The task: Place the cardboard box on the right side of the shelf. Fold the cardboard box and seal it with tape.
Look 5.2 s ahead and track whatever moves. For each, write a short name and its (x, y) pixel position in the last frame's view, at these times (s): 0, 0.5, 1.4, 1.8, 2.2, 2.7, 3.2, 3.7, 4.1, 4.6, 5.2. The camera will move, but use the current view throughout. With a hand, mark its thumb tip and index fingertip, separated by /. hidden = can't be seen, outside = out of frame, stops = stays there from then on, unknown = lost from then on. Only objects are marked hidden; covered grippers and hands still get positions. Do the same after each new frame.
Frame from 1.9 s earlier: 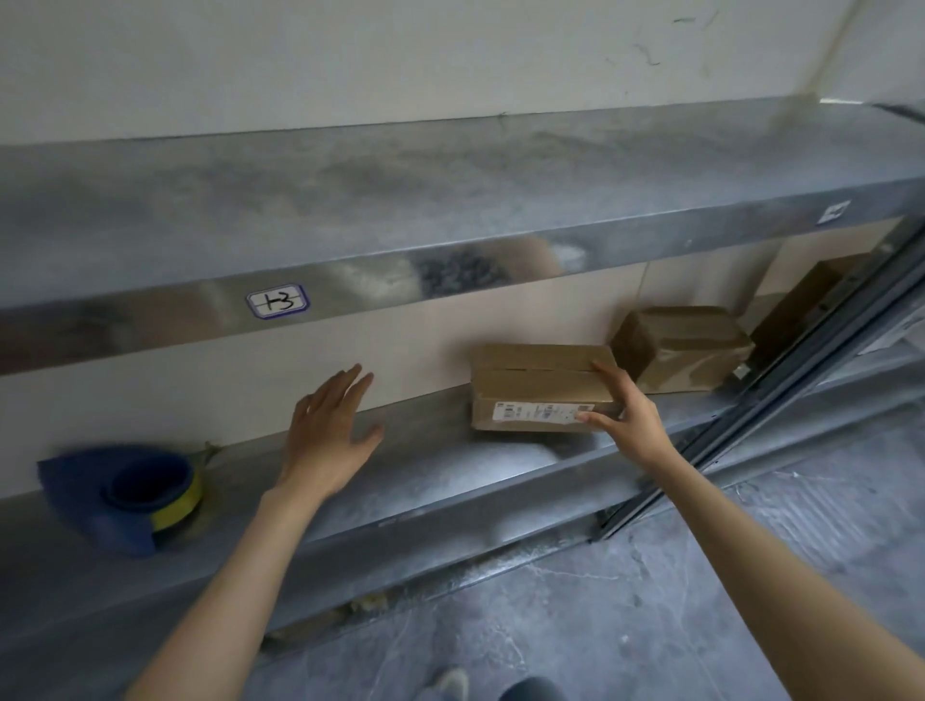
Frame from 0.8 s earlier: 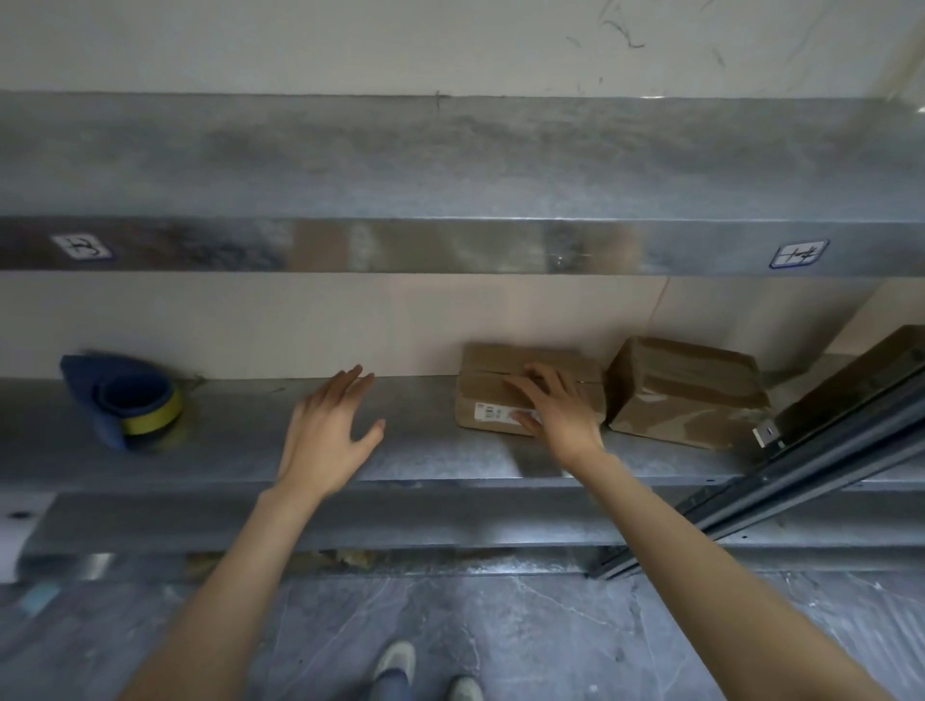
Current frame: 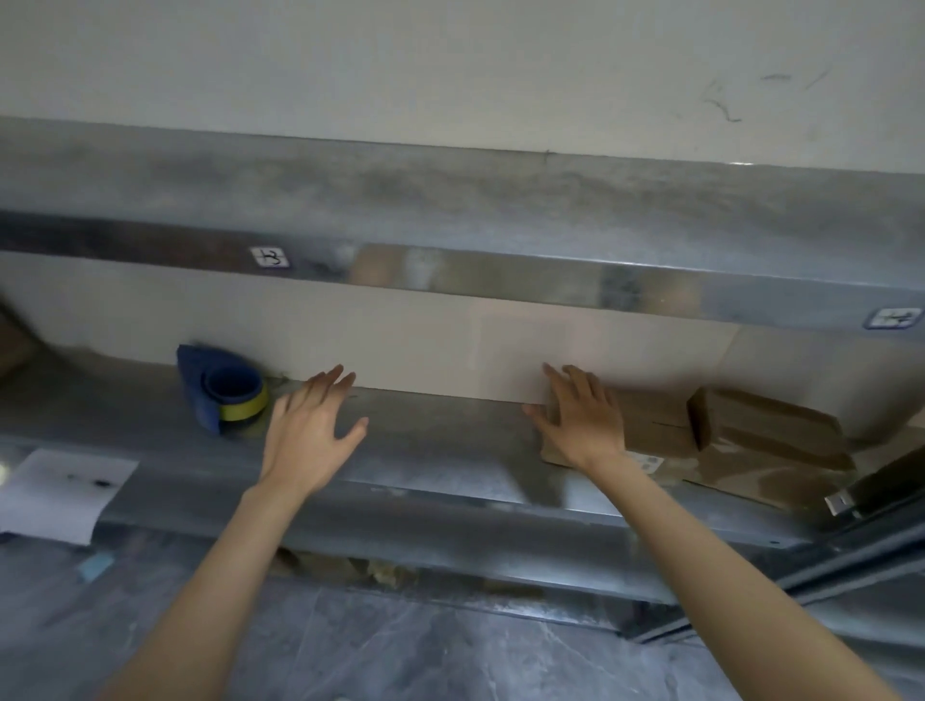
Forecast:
small cardboard box with barcode and white stripe: (14, 344) (14, 344) (14, 344) (14, 344) (1, 356) (56, 360) (94, 374) (145, 385) (155, 389) stops
left hand: (366, 417)/(349, 379) (143, 388)/(131, 340) outside outside outside outside outside outside outside outside outside
right hand: (529, 403)/(549, 364) (301, 367)/(333, 327) outside outside outside outside (2, 334)/(7, 321) (31, 342)/(43, 343) (50, 321)/(65, 313) (62, 334)/(77, 330) (57, 324)/(82, 295)

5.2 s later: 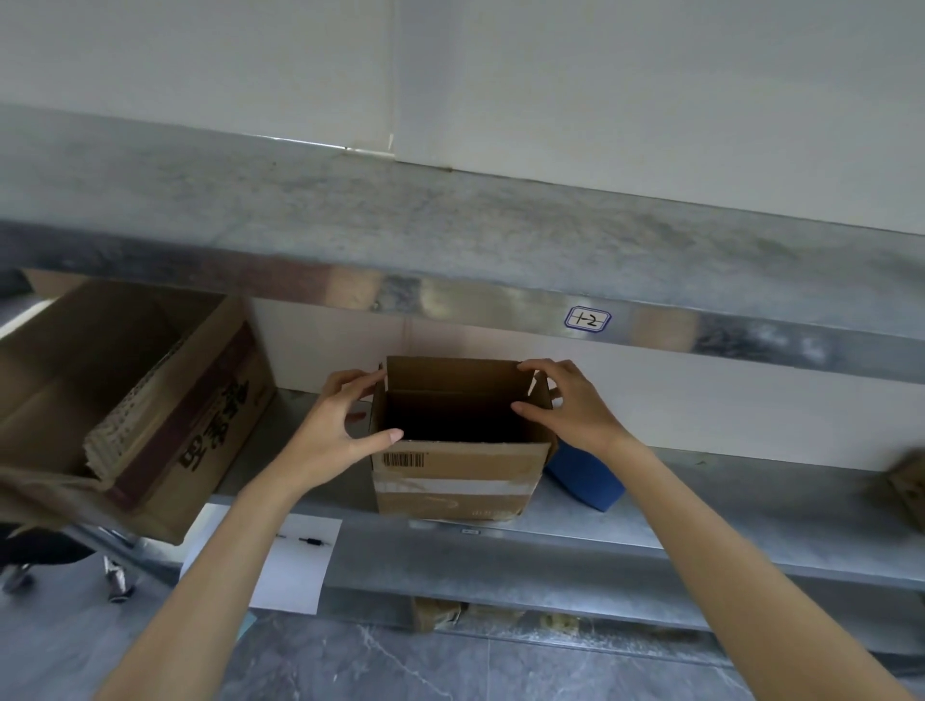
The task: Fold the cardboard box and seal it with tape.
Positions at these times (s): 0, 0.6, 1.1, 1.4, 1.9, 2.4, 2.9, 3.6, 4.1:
left hand: (397, 432)/(385, 371) (406, 441)/(413, 384) (404, 439)/(414, 411) (417, 446)/(414, 414) (409, 464)/(411, 418) (399, 450)/(368, 381) (408, 436)/(414, 411) (428, 438)/(425, 415) (463, 438)/(462, 415)
right hand: (514, 400)/(518, 364) (499, 418)/(509, 355) (511, 427)/(511, 381) (509, 439)/(511, 370) (495, 427)/(488, 392) (505, 447)/(529, 385) (509, 437)/(512, 418) (483, 436)/(479, 410) (488, 433)/(485, 409)

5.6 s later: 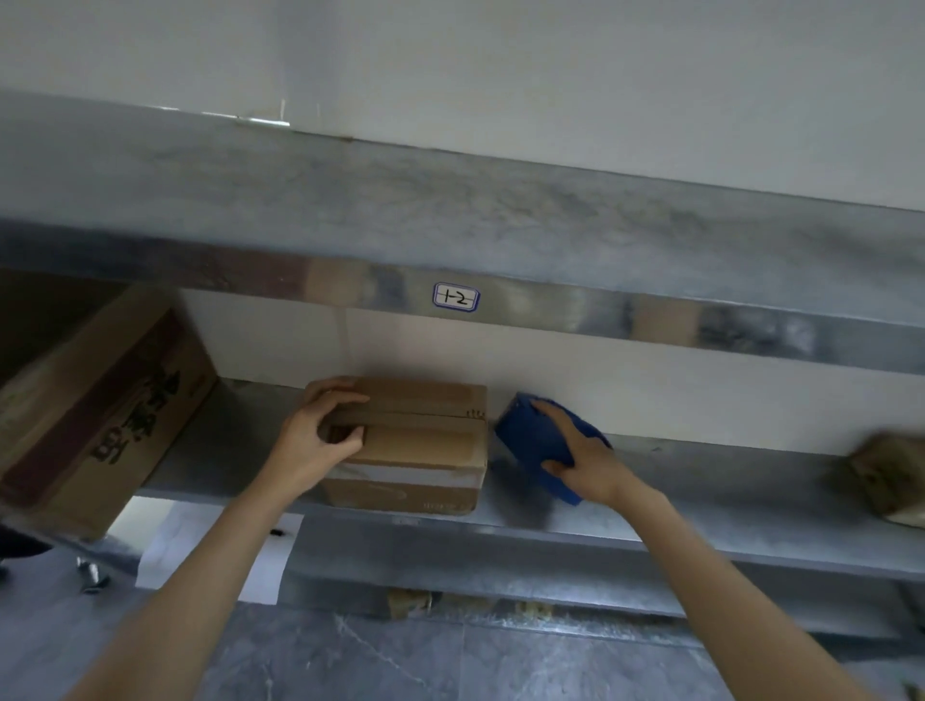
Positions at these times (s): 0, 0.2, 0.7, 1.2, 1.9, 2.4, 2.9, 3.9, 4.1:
small cardboard box with barcode and white stripe: (406, 444) (402, 444) (381, 456) (374, 455) (369, 451) (369, 451) (369, 451) (396, 442) (398, 442)
blue tape dispenser with yellowish roll: (549, 445) (541, 418) (372, 410) (357, 397) (350, 402) (369, 410) (479, 421) (537, 420) (539, 421)
left hand: (358, 434)/(365, 404) (354, 436)/(359, 401) (353, 437)/(349, 390) (353, 431)/(350, 390) (348, 376)/(365, 359) (342, 383)/(352, 381) (258, 368)/(257, 366) (326, 422)/(304, 385) (326, 424)/(304, 391)
right hand: (543, 459)/(532, 397) (545, 417)/(548, 363) (391, 432)/(375, 369) (375, 410)/(367, 354) (388, 420)/(364, 354) (405, 424)/(376, 361) (503, 428)/(476, 367) (540, 426)/(525, 377) (537, 426)/(520, 382)

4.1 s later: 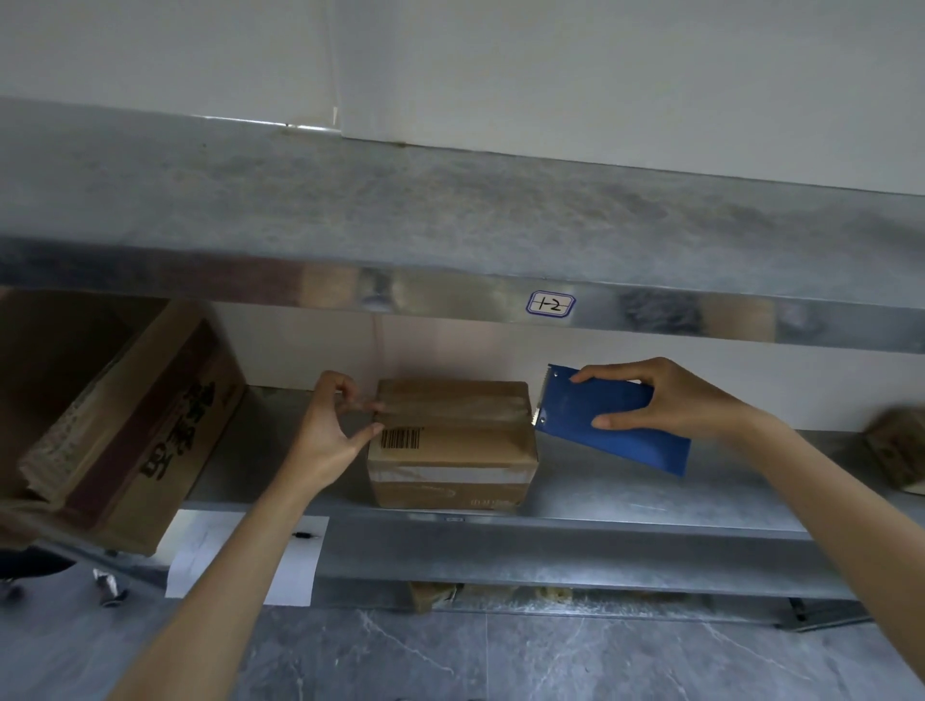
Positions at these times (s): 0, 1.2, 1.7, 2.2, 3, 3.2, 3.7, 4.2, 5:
blue tape dispenser with yellowish roll: (611, 418) (609, 405) (609, 405) (606, 405) (602, 404) (599, 403) (596, 402) (597, 405) (599, 413)
left hand: (374, 429)/(352, 398) (367, 406)/(366, 408) (365, 403)/(366, 400) (366, 407)/(365, 402) (362, 434)/(357, 417) (363, 424)/(351, 412) (364, 415)/(355, 396) (372, 422)/(363, 407) (476, 425)/(462, 379)
right hand: (595, 421)/(575, 379) (587, 407)/(560, 377) (586, 408)/(560, 376) (584, 408)/(558, 375) (579, 407)/(557, 373) (577, 408)/(556, 373) (580, 407)/(554, 370) (577, 409)/(556, 375) (577, 413)/(558, 377)

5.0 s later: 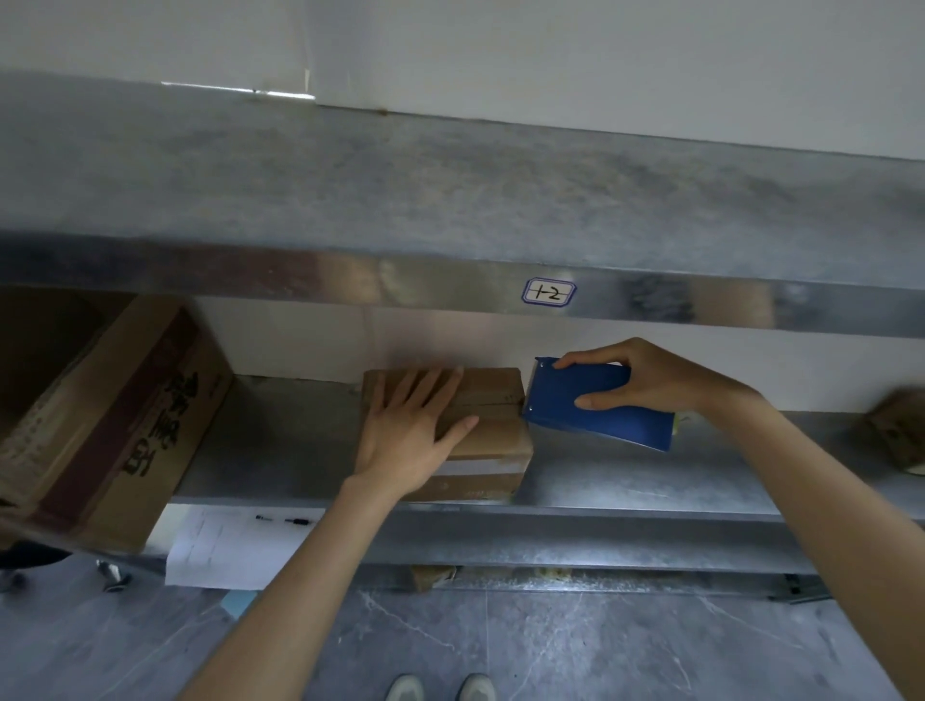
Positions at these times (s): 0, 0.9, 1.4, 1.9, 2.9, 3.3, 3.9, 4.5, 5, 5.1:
small cardboard box with barcode and white stripe: (447, 434) (433, 433) (432, 434) (430, 434) (429, 432) (428, 434) stops
blue tape dispenser with yellowish roll: (600, 403) (602, 416) (627, 426) (600, 438) (554, 432) (559, 431) (569, 428) stops
left hand: (471, 415)/(456, 367) (484, 438)/(479, 388) (485, 438)/(479, 386) (487, 441)/(477, 384) (491, 430)/(472, 379) (490, 432)/(462, 388) (422, 419)/(403, 363) (419, 425)/(418, 382) (411, 409)/(401, 366) (406, 409)/(394, 364)
right hand: (576, 402)/(557, 364) (589, 420)/(557, 378) (617, 431)/(580, 389) (569, 440)/(544, 404) (532, 430)/(536, 387) (531, 436)/(551, 393) (460, 392)/(462, 363) (447, 423)/(427, 387) (481, 387)/(483, 357) (481, 386)/(483, 356)

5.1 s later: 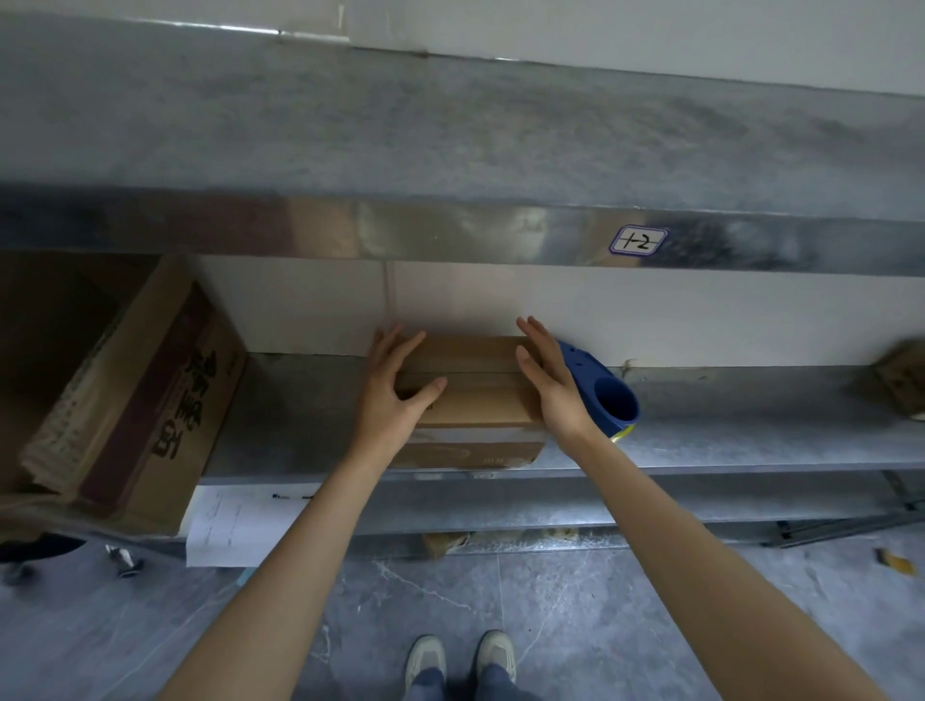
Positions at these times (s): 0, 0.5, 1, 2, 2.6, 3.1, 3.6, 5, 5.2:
small cardboard box with barcode and white stripe: (467, 403) (452, 414) (510, 424) (596, 432) stops
blue tape dispenser with yellowish roll: (598, 393) (598, 393) (598, 393) (592, 392) (599, 388) (635, 365) (637, 422) (664, 435) (667, 439)
left hand: (440, 379)/(425, 333) (428, 403)/(386, 360) (406, 383)/(380, 367) (452, 444)/(399, 406) (451, 458)/(401, 421) (474, 425)/(446, 390) (511, 423)/(522, 376) (545, 435)/(540, 405) (545, 442)/(534, 414)
right hand: (516, 352)/(514, 322) (522, 371)/(506, 344) (506, 391)/(500, 361) (575, 423)/(559, 364) (599, 404)/(565, 354) (616, 360)/(603, 315) (626, 451)/(584, 406) (644, 435)/(617, 384) (647, 440)/(621, 391)

